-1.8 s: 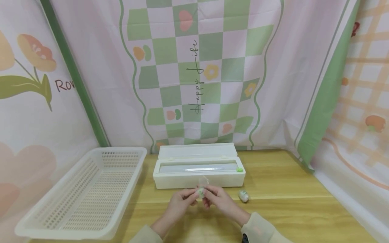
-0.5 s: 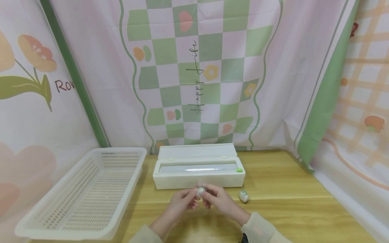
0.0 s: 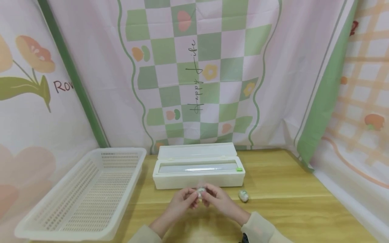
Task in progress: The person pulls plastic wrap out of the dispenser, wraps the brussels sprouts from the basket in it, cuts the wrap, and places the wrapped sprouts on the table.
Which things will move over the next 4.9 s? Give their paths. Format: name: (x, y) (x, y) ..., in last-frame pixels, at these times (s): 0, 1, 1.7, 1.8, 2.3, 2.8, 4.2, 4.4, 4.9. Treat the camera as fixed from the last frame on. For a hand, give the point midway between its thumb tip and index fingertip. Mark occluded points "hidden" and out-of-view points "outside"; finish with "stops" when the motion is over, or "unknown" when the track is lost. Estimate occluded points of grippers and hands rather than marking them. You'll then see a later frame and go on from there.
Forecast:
brussels sprout in plastic wrap: (201, 193) (202, 191) (200, 191) (200, 191) (203, 192) (201, 189) (202, 188) (201, 187) (213, 190)
right hand: (207, 191) (207, 189) (207, 188) (207, 187) (207, 191) (207, 188) (209, 185) (210, 188) (218, 190)

